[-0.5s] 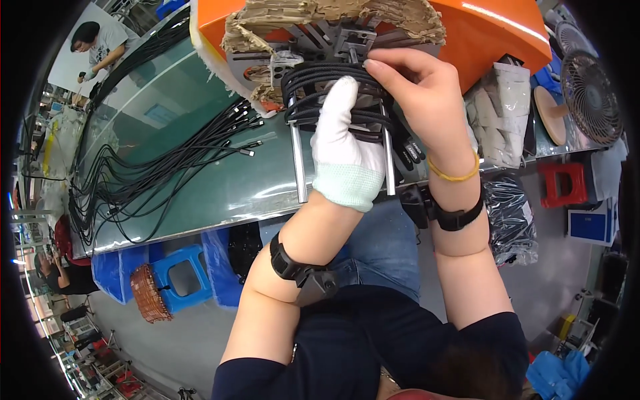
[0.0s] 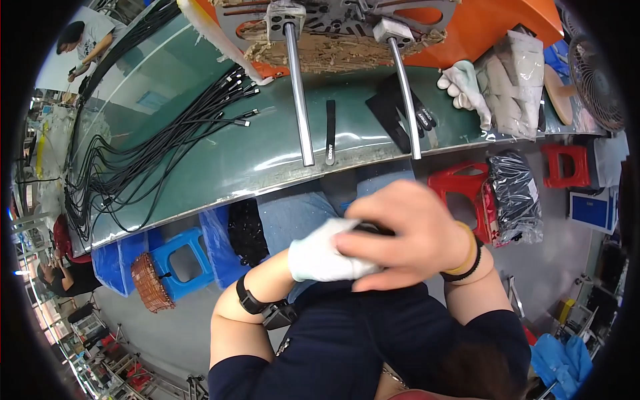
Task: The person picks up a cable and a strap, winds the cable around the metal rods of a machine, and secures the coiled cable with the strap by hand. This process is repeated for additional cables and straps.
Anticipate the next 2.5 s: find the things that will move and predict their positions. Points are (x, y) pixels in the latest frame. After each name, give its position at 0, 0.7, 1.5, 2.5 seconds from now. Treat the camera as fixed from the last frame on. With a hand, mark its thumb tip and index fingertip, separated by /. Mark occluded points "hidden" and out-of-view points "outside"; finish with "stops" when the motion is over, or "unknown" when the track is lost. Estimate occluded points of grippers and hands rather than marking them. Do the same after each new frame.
coiled black cable: (372, 230) (331, 187) (374, 244) (284, 204)
left hand: (370, 261)/(378, 239) (347, 220)/(342, 223) (367, 265)/(360, 254) (300, 219)/(294, 218)
right hand: (369, 248)/(366, 234) (356, 209)/(349, 192) (361, 238)/(349, 226) (312, 236)/(307, 228)

